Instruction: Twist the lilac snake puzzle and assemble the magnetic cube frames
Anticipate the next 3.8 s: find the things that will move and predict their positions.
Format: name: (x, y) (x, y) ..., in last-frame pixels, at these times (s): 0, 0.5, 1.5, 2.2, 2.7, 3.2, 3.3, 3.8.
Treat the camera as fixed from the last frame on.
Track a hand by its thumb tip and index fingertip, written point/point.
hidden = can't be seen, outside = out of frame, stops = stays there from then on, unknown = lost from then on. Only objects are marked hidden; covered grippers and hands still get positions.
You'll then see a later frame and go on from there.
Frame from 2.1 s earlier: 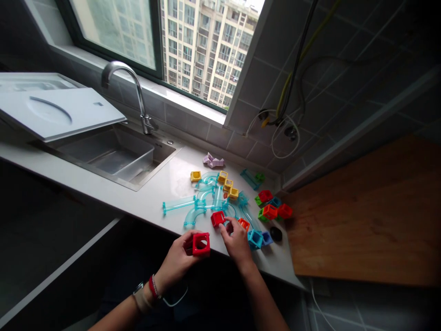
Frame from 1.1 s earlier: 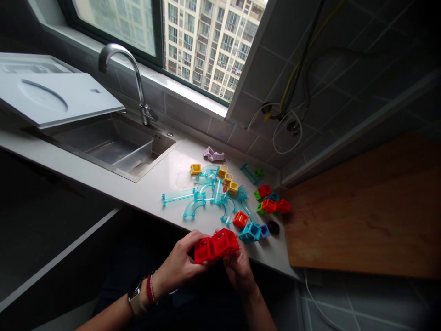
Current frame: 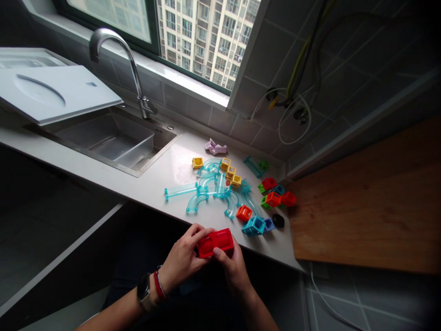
red magnetic cube frame: (206, 246) (206, 251) (239, 287) (268, 282) (329, 257) (326, 257) (329, 256) (323, 252)
red magnetic cube frame: (224, 241) (224, 248) hidden (278, 286) (319, 275) (318, 278) (321, 278) (316, 275)
left hand: (211, 253)/(216, 233) (213, 261)/(220, 241) (242, 305)/(241, 278) (268, 308)/(262, 259) (285, 188)/(283, 179) (281, 180)/(278, 174) (279, 182)/(276, 177) (274, 187)/(272, 182)
right hand: (216, 249)/(217, 234) (215, 259)/(216, 243) (241, 311)/(244, 266) (281, 308)/(280, 284) (346, 270)/(314, 243) (340, 278)/(314, 246) (344, 277)/(313, 244) (335, 270)/(315, 246)

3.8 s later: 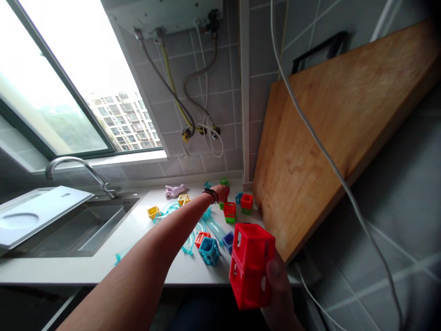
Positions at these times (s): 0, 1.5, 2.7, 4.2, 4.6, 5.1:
red magnetic cube frame: (253, 246) (223, 253) (206, 299) (201, 282) (205, 278) (212, 266)
red magnetic cube frame: (249, 283) (235, 278) hidden (211, 317) (213, 313) (215, 298)
red magnetic cube frame: hidden (210, 231) (183, 293) (190, 252) (193, 249) (191, 247)
left hand: (231, 199)/(230, 195) (208, 217)/(231, 222) outside/(215, 283) (187, 272)/(197, 243) (190, 264)/(199, 239) (195, 253)/(192, 233)
right hand: (261, 264)/(252, 243) (237, 240)/(220, 239) (223, 285)/(210, 270) (201, 282)/(198, 267) (204, 276)/(198, 266) (205, 270)/(212, 255)

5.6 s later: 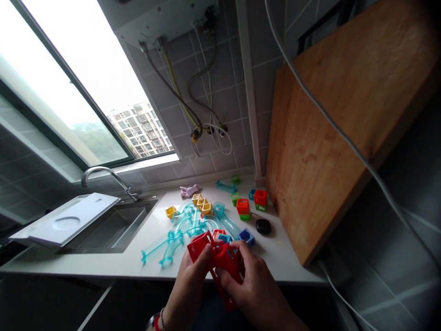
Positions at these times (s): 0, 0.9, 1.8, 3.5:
red magnetic cube frame: (226, 262) (221, 274) (218, 280) (214, 266)
red magnetic cube frame: (230, 293) (232, 307) (230, 314) (220, 296)
red magnetic cube frame: (201, 248) (211, 245) (208, 248) (207, 240)
left hand: (210, 244)/(217, 241) (202, 245)/(221, 239) (194, 244)/(220, 242) (195, 241)/(216, 239)
right hand: (220, 269)/(226, 251) (228, 250)/(211, 252) (230, 246)/(195, 280) (217, 287)/(217, 253)

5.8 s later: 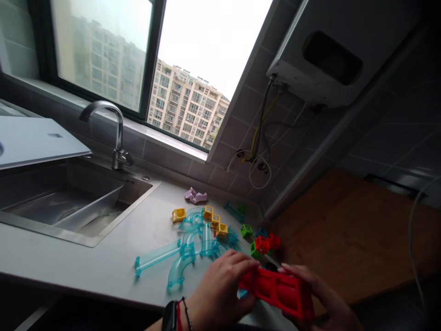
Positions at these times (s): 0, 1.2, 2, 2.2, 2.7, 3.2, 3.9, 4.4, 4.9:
red magnetic cube frame: (271, 287) (238, 240) (235, 238) (235, 238) (236, 213) (217, 192) stops
red magnetic cube frame: (295, 298) (250, 236) (247, 235) (246, 234) (244, 210) hidden hidden hidden (220, 186)
red magnetic cube frame: (251, 279) (223, 244) (220, 241) (220, 242) (227, 217) (215, 196) stops
left hand: (252, 298)/(265, 271) (232, 256)/(223, 221) (230, 252)/(221, 223) (231, 254)/(221, 224) (226, 240)/(220, 218) (230, 241)/(233, 238) (230, 244)/(233, 242) (229, 244)/(232, 243) (232, 248)/(235, 248)
right hand: (295, 311)/(288, 276) (251, 255)/(240, 231) (246, 254)/(238, 231) (246, 254)/(238, 231) (248, 215)/(238, 208) (219, 190)/(219, 191) (218, 194)/(217, 194) (217, 194)/(216, 194) (217, 210)/(215, 207)

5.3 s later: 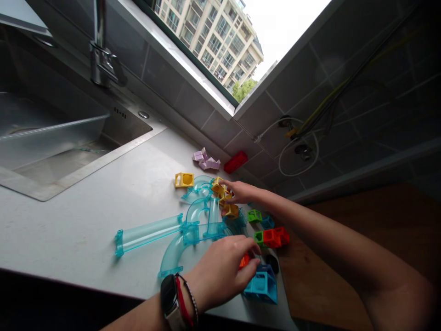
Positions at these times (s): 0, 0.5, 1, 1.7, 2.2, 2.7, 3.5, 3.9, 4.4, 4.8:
yellow magnetic cube frame: (231, 211) (242, 204) (259, 200) (282, 208) (270, 209) (254, 220) (285, 232) (235, 251) (226, 238) (243, 245)
yellow magnetic cube frame: (225, 196) (235, 189) (252, 184) (260, 191) (257, 191) (241, 232) (234, 221) (225, 220) (217, 213) (241, 221)
yellow magnetic cube frame: (218, 186) (228, 180) (246, 170) (246, 181) (225, 209) stops
yellow magnetic cube frame: (183, 180) (192, 182) (204, 183) stops
clear teal curved track: (198, 187) (208, 186) (221, 190) (222, 194) stops
left hand: (258, 263)/(261, 264) (255, 258)/(257, 258) (249, 251)/(251, 250) (251, 244)/(252, 224) (245, 231)/(241, 218) (260, 249)/(255, 227) (242, 214)/(239, 207) (232, 219)/(224, 209) (223, 212)/(219, 207) (239, 221)/(243, 212)
right hand: (226, 204)/(219, 184) (234, 196)/(227, 179) (251, 188)/(250, 172) (267, 196)/(256, 181) (262, 191)/(253, 180) (256, 239)/(258, 207) (298, 230)/(274, 225) (257, 230)/(255, 225) (222, 256)/(239, 233) (259, 250)/(253, 238)

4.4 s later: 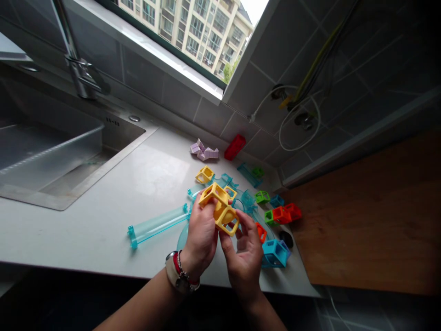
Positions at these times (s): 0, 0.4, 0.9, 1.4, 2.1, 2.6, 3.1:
yellow magnetic cube frame: (227, 220) (247, 224) (267, 244) (271, 234) (257, 240) (253, 243) (260, 267)
yellow magnetic cube frame: (214, 198) (235, 201) (248, 212) (251, 224) (243, 239) (232, 230) (242, 246)
left hand: (218, 196)/(216, 192) (233, 200)/(237, 192) (244, 212)/(244, 196) (252, 232)/(254, 208) (255, 251)/(255, 220) (255, 243)/(250, 215) (262, 265)/(255, 225)
right hand: (223, 236)/(237, 213) (259, 226)/(253, 216) (279, 239)/(262, 240) (273, 247)/(265, 231) (259, 242)/(249, 234) (240, 255)/(252, 229) (245, 266)/(260, 247)

